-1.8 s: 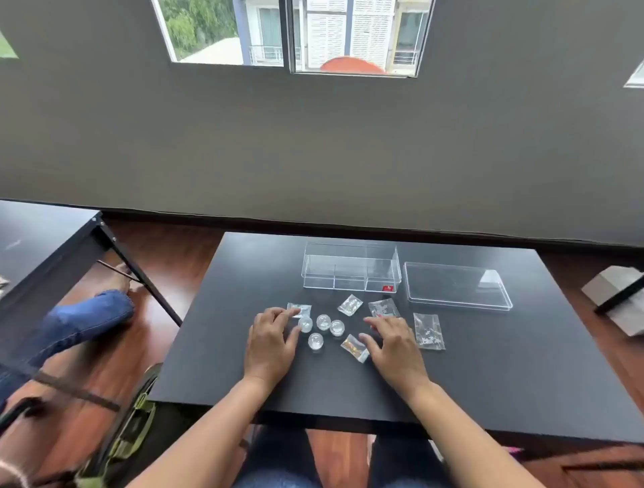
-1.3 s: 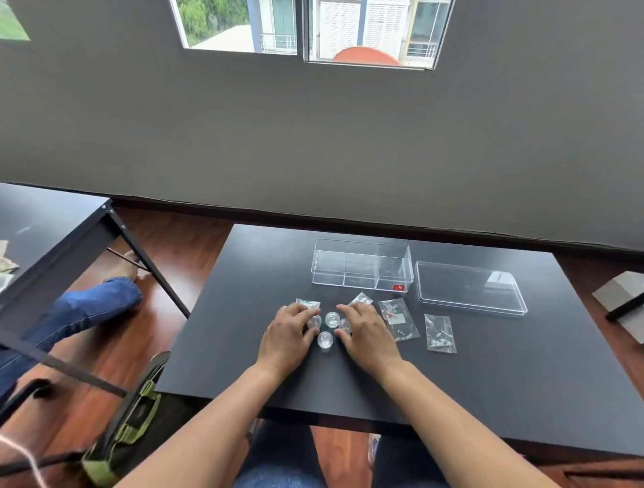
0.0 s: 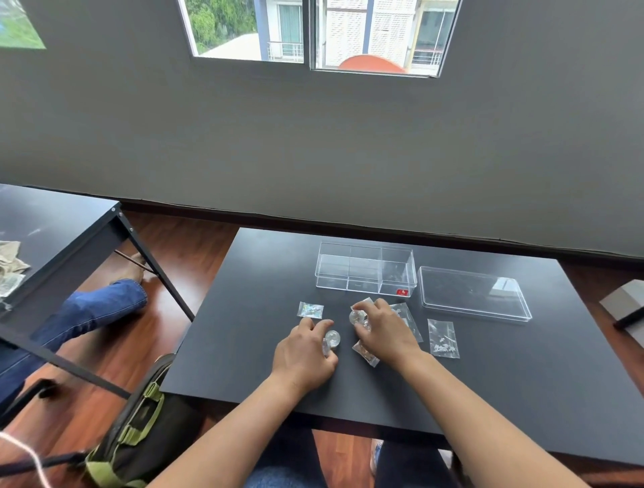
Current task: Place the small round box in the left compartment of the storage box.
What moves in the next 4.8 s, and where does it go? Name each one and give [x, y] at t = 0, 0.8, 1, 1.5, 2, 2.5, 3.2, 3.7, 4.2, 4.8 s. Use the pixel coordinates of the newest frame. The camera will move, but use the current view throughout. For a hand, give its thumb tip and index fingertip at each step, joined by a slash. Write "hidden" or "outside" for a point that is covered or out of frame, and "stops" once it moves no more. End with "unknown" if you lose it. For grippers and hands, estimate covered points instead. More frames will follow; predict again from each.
pair of small clear round boxes: [330, 341] [334, 335] [332, 308] [339, 283] [344, 261] [339, 268] stops
pair of small clear round boxes: [358, 319] [368, 322] [370, 323] [377, 323] [383, 320] [374, 282] [331, 260] [329, 256] [326, 265] [325, 270]
left hand: [331, 348]/[332, 319] [343, 336]/[337, 323] [342, 309]/[335, 296] [339, 256]/[335, 255] [344, 265]/[340, 257] [318, 261]/[313, 255] [320, 269]/[317, 267] stops
right hand: [357, 323]/[353, 310] [365, 327]/[363, 314] [367, 329]/[364, 315] [372, 326]/[369, 310] [377, 324]/[375, 308] [369, 284]/[369, 271] [332, 257]/[331, 250] [325, 255]/[331, 248] [323, 265]/[324, 258] [337, 268]/[330, 264]

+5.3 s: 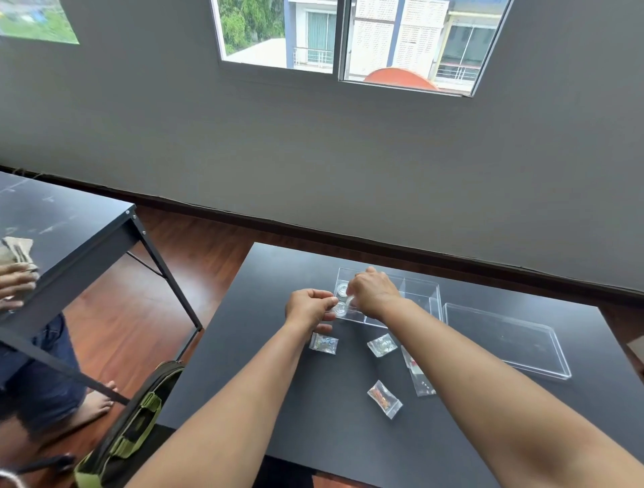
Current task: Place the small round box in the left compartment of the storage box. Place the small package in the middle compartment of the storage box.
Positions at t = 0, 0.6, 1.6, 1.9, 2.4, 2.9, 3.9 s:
small packet with bluish contents: [324, 343] [324, 343] [336, 356] [334, 356] [364, 335] [389, 293] [384, 306]
small packet with whitish contents: [382, 345] [378, 347] [380, 393] [378, 396] [387, 381] [396, 380] [398, 291]
small packet with orange contents: [384, 398] [384, 398] [384, 398] [384, 404] [389, 390] [396, 387] [399, 294]
left hand: [338, 299]/[332, 298] [326, 335]/[321, 319] [329, 360]/[329, 358] [329, 359]/[329, 357] [353, 333]/[356, 332] [377, 285]/[383, 285] [337, 291]/[338, 284]
right hand: [355, 295]/[347, 293] [386, 344]/[375, 337] [387, 404]/[387, 387] [398, 417]/[397, 412] [394, 390]/[398, 385] [404, 386]/[401, 374] [400, 294]/[408, 285]

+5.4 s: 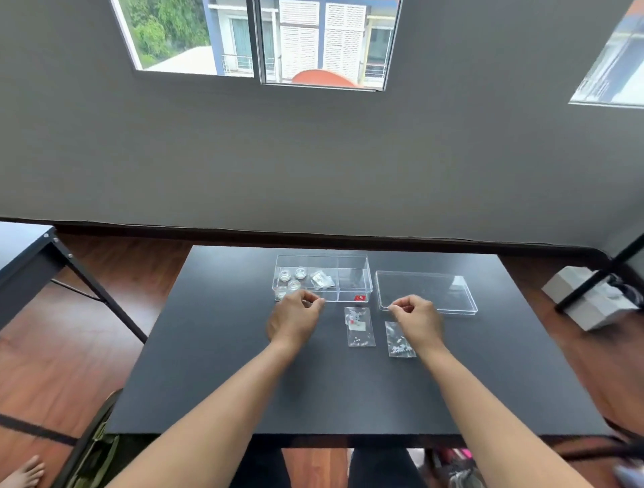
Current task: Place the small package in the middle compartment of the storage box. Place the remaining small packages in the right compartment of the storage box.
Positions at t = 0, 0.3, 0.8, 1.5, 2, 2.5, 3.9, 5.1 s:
clear zip bag with label: [359, 327] [359, 327] [359, 331] [359, 340] [356, 261] [362, 276] [353, 280] [353, 280]
clear zip bag of small beads: [399, 340] [399, 340] [401, 341] [402, 332] [400, 331] [400, 332] [351, 273] [353, 278]
left hand: [322, 298]/[318, 304] [359, 317]/[338, 313] [358, 326]/[348, 312] [357, 326]/[348, 317] [348, 251]/[346, 245] [347, 262]/[355, 262] [269, 275]/[273, 259] [330, 259]/[338, 253]
right hand: [390, 308]/[390, 310] [401, 332]/[417, 325] [395, 341]/[401, 334] [405, 332]/[404, 332] [402, 333]/[404, 328] [401, 335]/[403, 329] [364, 267]/[356, 272] [430, 272]/[422, 266]

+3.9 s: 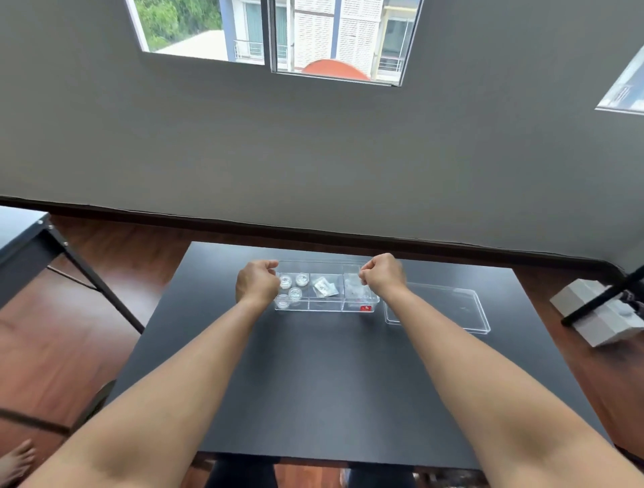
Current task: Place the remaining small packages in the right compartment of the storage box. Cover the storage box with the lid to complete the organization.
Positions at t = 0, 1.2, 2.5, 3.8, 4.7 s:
clear rectangular plastic lid: [441, 308] [441, 308] [448, 289] [326, 279] [326, 279]
left hand: [269, 279]/[274, 262] [334, 268]/[343, 262] [406, 297]/[395, 277] [287, 290]/[275, 272] [285, 288]/[281, 273]
right hand: [370, 276]/[361, 281] [441, 286]/[432, 279] [487, 318]/[502, 308] [365, 305]/[375, 285] [364, 305]/[372, 288]

